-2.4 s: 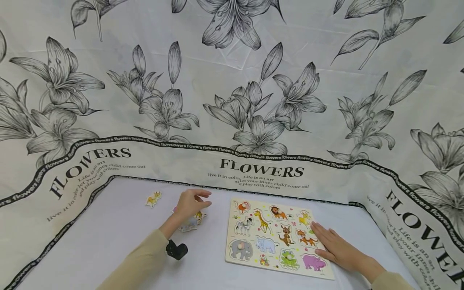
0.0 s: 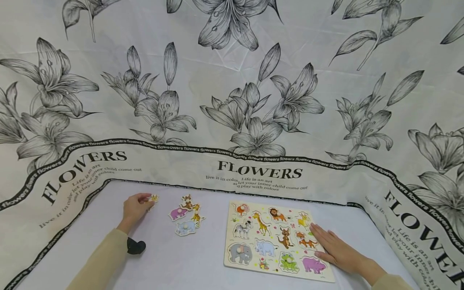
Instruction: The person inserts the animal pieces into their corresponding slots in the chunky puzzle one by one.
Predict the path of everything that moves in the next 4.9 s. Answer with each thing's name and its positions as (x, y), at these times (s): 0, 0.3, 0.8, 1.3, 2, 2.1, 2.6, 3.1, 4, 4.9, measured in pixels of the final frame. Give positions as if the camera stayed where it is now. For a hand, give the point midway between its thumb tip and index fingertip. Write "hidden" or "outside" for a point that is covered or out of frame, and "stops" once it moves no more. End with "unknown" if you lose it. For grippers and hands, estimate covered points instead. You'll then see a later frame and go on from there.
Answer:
yellow animal puzzle piece: (153, 200) (153, 200) (153, 200) (152, 203) (156, 205) (159, 205) (176, 206) (196, 207) (233, 208) (264, 213)
left hand: (159, 199) (159, 200) (159, 201) (158, 203) (164, 205) (166, 205) (182, 205) (203, 207) (239, 208) (270, 214)

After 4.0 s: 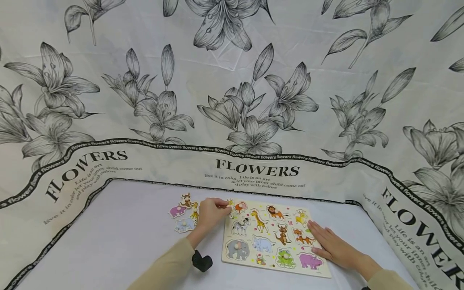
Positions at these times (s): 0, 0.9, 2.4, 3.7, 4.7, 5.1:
yellow animal puzzle piece: (229, 205) (260, 210) (289, 213) (302, 215) stops
left hand: (237, 206) (268, 212) (294, 212) (307, 216) stops

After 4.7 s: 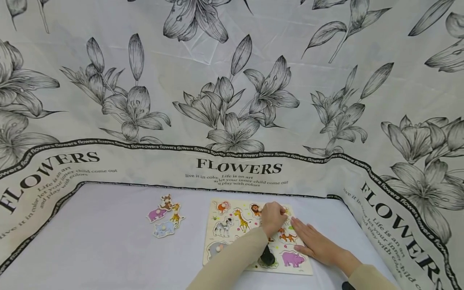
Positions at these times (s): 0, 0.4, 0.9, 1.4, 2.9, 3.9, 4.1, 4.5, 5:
left hand: (291, 213) (290, 213) (291, 215) (281, 209) (219, 204) (175, 218) (173, 220) (174, 225) (175, 227)

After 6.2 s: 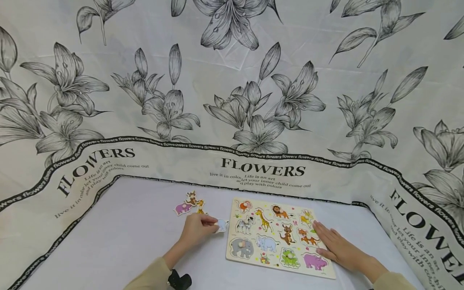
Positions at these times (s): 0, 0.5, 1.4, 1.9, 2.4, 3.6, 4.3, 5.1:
light blue rhino puzzle piece: (219, 226) (237, 227) (259, 236) (266, 241) stops
left hand: (225, 224) (244, 225) (266, 234) (271, 238) (276, 240) (273, 238) (243, 216) (206, 193)

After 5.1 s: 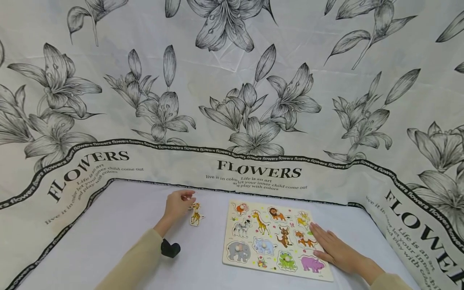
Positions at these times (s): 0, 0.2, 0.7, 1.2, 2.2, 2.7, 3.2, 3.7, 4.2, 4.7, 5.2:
brown kangaroo puzzle piece: (188, 201) (188, 201) (188, 201) (189, 201) (199, 200) (212, 203) (228, 206) (247, 212) (263, 222) (272, 229) (281, 235)
left hand: (203, 195) (198, 194) (196, 196) (198, 200) (207, 198) (221, 200) (236, 203) (256, 208) (271, 217) (281, 224) (288, 230)

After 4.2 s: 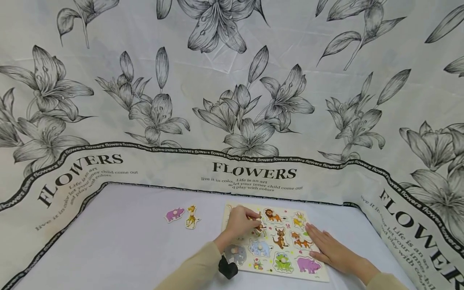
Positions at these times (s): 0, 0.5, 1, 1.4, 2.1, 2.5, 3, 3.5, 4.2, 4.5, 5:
brown kangaroo puzzle piece: (259, 223) (268, 230) (277, 236) (280, 238) stops
left hand: (267, 218) (277, 225) (284, 231) (286, 234) (290, 235) (289, 235) (288, 236) (282, 232) (252, 221) (238, 217) (212, 216)

